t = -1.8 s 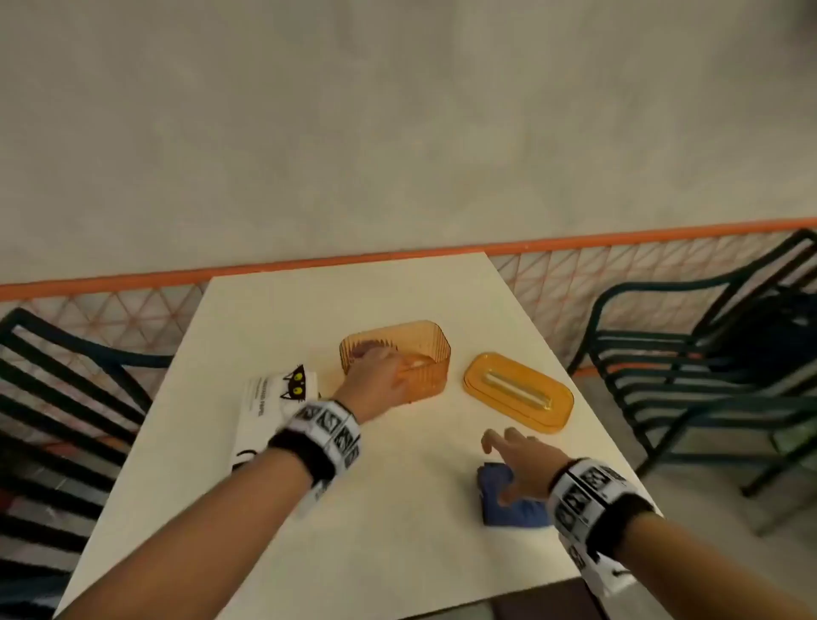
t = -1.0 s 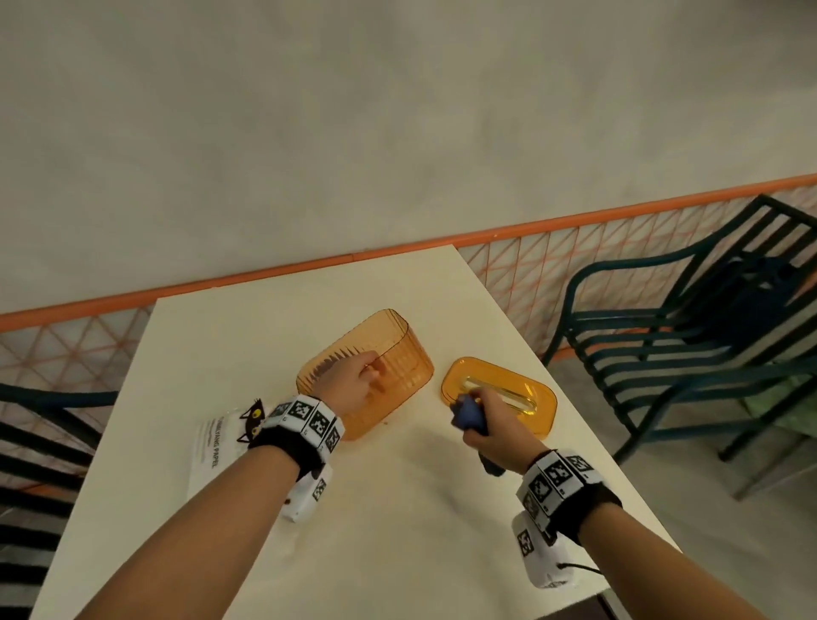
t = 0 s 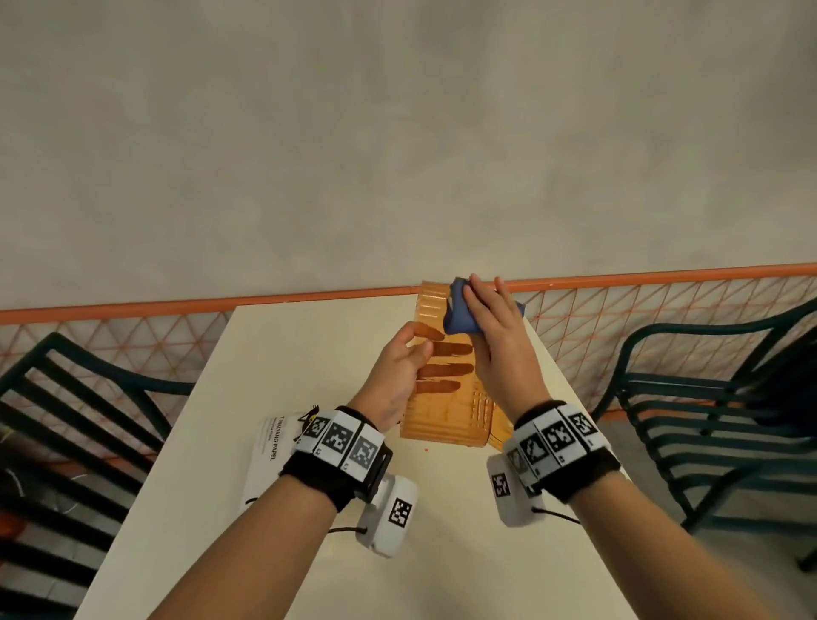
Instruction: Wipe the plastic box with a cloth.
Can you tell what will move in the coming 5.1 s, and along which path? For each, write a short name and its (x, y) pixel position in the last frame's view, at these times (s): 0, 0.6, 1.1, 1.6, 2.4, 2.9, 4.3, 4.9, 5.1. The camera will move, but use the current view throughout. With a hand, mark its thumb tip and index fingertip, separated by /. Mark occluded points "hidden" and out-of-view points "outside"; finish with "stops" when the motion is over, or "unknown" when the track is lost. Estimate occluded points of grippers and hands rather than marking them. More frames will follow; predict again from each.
orange ribbed plastic box: (451, 371) (429, 395) (420, 387) (424, 378) (403, 381) (428, 388) (416, 405) (428, 389) (414, 420)
blue cloth: (467, 307) (467, 354) (426, 326) (446, 327) (415, 334) (424, 333) (430, 361) (447, 333) (417, 390)
left hand: (432, 338)/(445, 330) (435, 395)/(440, 349) (396, 334)/(423, 334) (421, 375)/(431, 347) (374, 351)/(414, 350) (393, 356)/(435, 367) (407, 371)/(417, 361) (411, 408)/(423, 366) (370, 362)/(411, 370)
right hand: (472, 335)/(465, 288) (462, 373)/(461, 327) (433, 340)/(416, 305) (450, 342)/(434, 304) (429, 347)/(406, 316) (436, 345)/(410, 314) (439, 376)/(415, 340) (454, 343)/(433, 309) (437, 400)/(402, 372)

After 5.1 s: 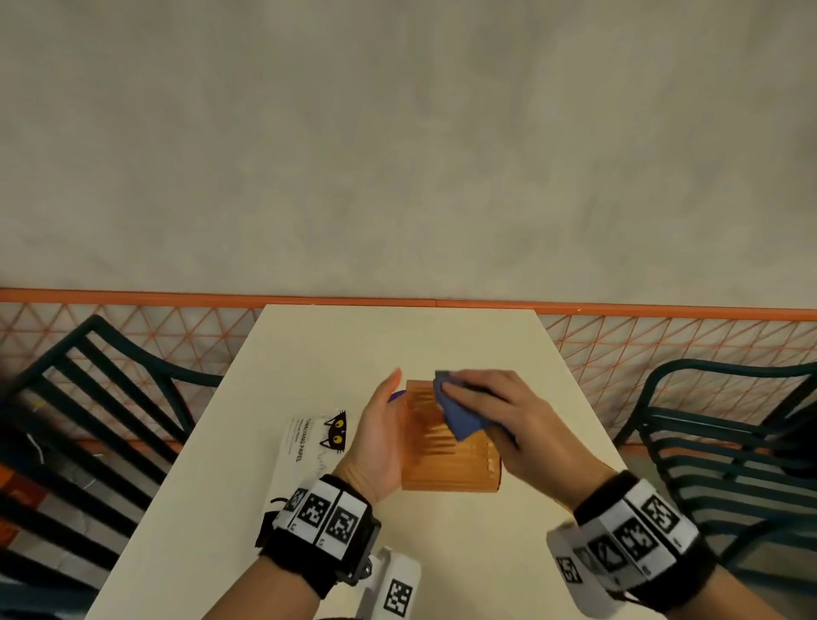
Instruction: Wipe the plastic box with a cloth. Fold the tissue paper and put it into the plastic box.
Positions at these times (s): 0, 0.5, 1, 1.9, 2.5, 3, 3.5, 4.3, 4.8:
orange ribbed plastic box: (449, 437) (455, 420) (469, 404) (437, 445) (438, 444) (438, 444) (438, 444) (438, 444) (431, 447)
blue cloth: (460, 408) (520, 361) (468, 403) (503, 530) (506, 530) (514, 529) stops
cat-print plastic tissue wrapper: (308, 460) (308, 460) (308, 460) (308, 460) (308, 460) (308, 485) (237, 468) (232, 493) (225, 477)
left hand: (410, 374)/(450, 387) (432, 416)/(452, 403) (454, 410)/(467, 393) (394, 468)/(404, 475) (401, 460)/(414, 440) (325, 576)/(317, 476) (224, 519)/(242, 504) (195, 543)/(190, 532) (331, 453)/(316, 440)
right hand: (475, 419)/(444, 388) (523, 378)/(512, 344) (482, 413)/(453, 380) (506, 555)/(490, 504) (498, 561)/(491, 506) (371, 492)/(354, 478) (368, 489)/(365, 492) (380, 489)/(363, 491) (455, 425)/(459, 396)

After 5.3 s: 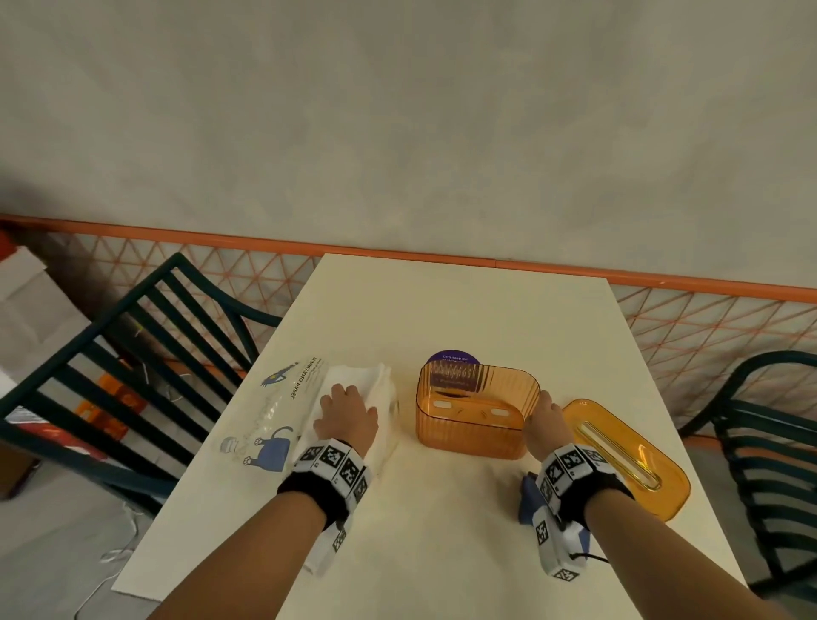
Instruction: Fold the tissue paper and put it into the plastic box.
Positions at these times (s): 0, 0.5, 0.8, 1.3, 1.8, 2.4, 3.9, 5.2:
white tissue paper: (361, 390) (358, 377) (401, 317) (443, 326) (468, 358) (480, 390) (458, 408) (458, 408)
white tissue paper: hidden hidden hidden hidden hidden hidden (365, 393) (393, 353)
left hand: (370, 402)/(354, 393) (335, 389)/(333, 376) (365, 341)/(369, 334) (384, 326)/(368, 315) (427, 353)/(414, 345) (440, 390)/(444, 342) (363, 402)/(354, 401) (349, 307)/(353, 314)
right hand: (533, 421)/(537, 398) (529, 419)/(539, 402) (485, 316)/(483, 325) (479, 315)/(480, 293) (520, 356)/(522, 343) (522, 393)/(522, 357) (537, 416)/(537, 385) (439, 332)/(432, 302)

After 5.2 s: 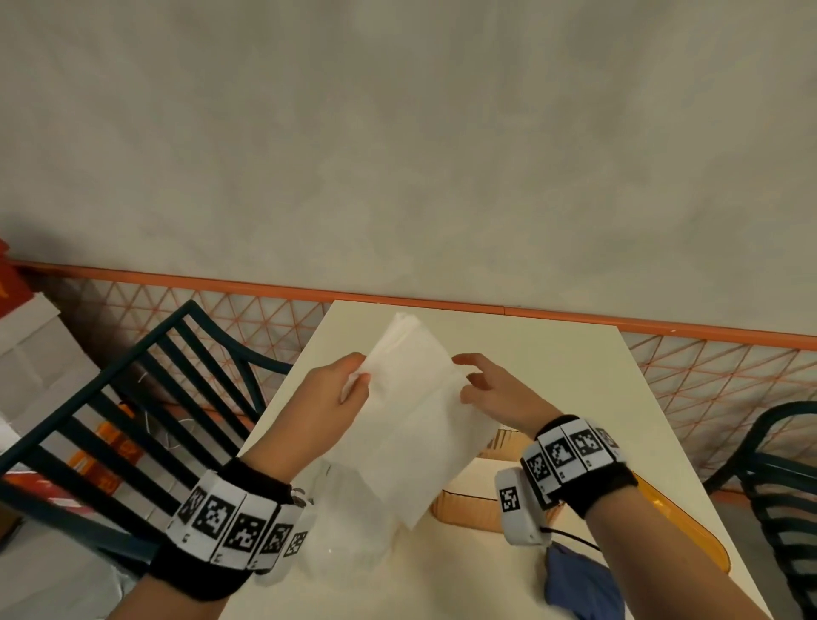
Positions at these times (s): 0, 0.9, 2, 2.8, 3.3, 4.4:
white tissue paper: (411, 415) (429, 411) (357, 467) (497, 467) (500, 473) (489, 475)
left hand: (367, 369)/(371, 375) (356, 400)/(357, 398) (316, 480)/(302, 450) (456, 440)/(466, 433) (465, 445)/(473, 437) (348, 468)/(329, 457)
right hand: (457, 392)/(449, 359) (459, 385)/(465, 342) (399, 479)/(406, 437) (539, 454)/(544, 457) (531, 458)/(521, 436) (557, 473)/(557, 452)

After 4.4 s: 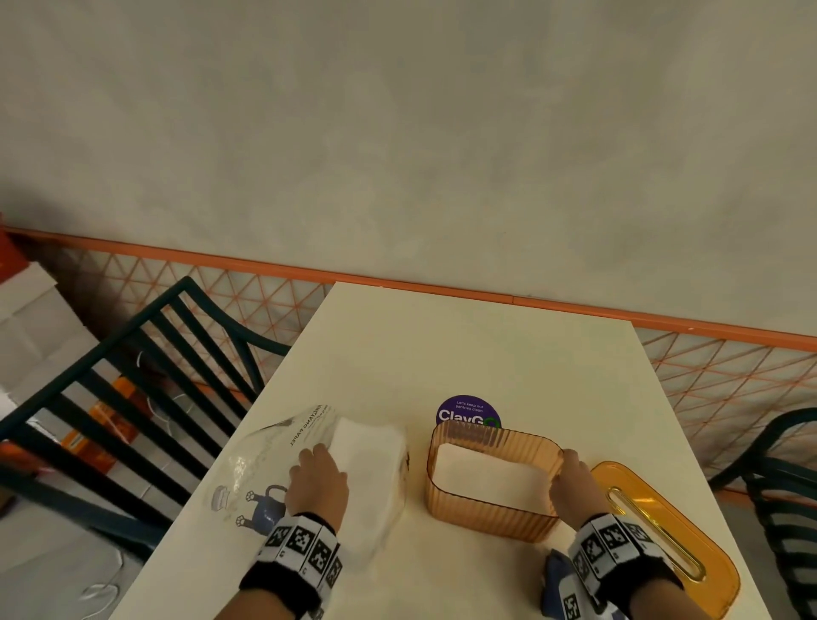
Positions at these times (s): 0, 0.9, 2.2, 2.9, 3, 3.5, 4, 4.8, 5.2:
white tissue paper: hidden (399, 475) (509, 475) (502, 487) stops
white tissue paper: hidden hidden hidden hidden hidden (375, 460) (370, 457) (460, 424) (473, 404)
left hand: (341, 464)/(321, 450) (403, 441)/(416, 408) (465, 451)/(472, 441) (356, 455)/(327, 450) (358, 470)/(325, 464) (350, 475)/(345, 463) (369, 443)/(375, 420) (459, 411)/(472, 386) (440, 398)/(445, 404)
right hand: (562, 479)/(562, 456) (441, 396)/(443, 364) (536, 453)/(526, 442) (565, 475)/(568, 461) (568, 483)/(567, 470) (564, 485)/(566, 465) (540, 428)/(558, 404) (490, 377)/(481, 379) (498, 385)/(497, 361)

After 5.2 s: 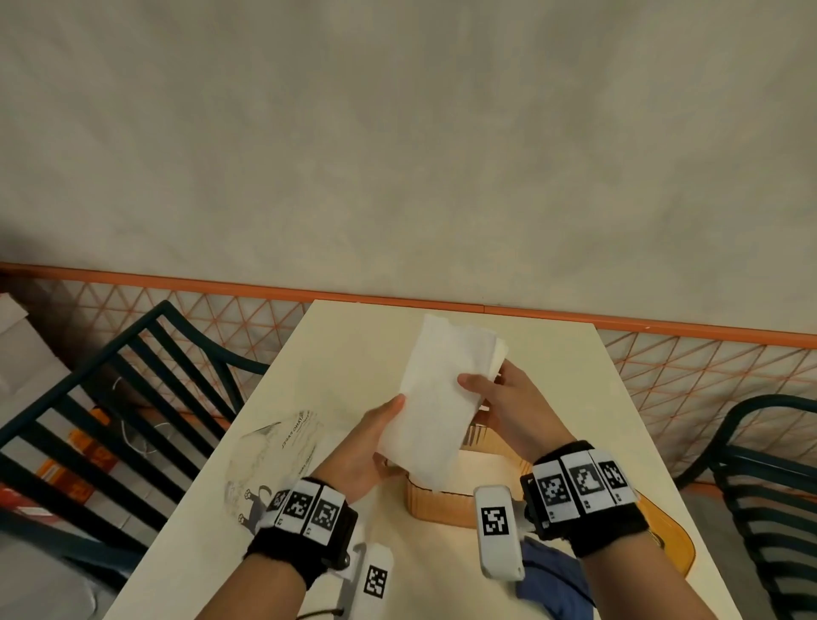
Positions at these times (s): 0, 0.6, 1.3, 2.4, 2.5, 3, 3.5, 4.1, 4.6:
white tissue paper: (440, 399) (305, 411) (256, 441) (460, 431) (460, 428) (419, 447) stops
white tissue paper: hidden hidden hidden hidden hidden hidden (342, 471) (367, 455) (367, 453)
left hand: (409, 393)/(416, 401) (357, 404)/(351, 393) (328, 441)/(324, 425) (456, 473)/(454, 465) (456, 454)/(458, 453) (342, 481)/(305, 475) (338, 483)/(314, 467) (371, 444)/(375, 411) (353, 447)/(365, 416)
right hand: (459, 376)/(458, 356) (411, 424)/(415, 393) (398, 445)/(401, 420) (483, 469)/(477, 466) (486, 465)/(477, 462) (531, 471)/(537, 442) (531, 474)/(535, 447) (426, 344)/(417, 358) (412, 349)/(388, 392)

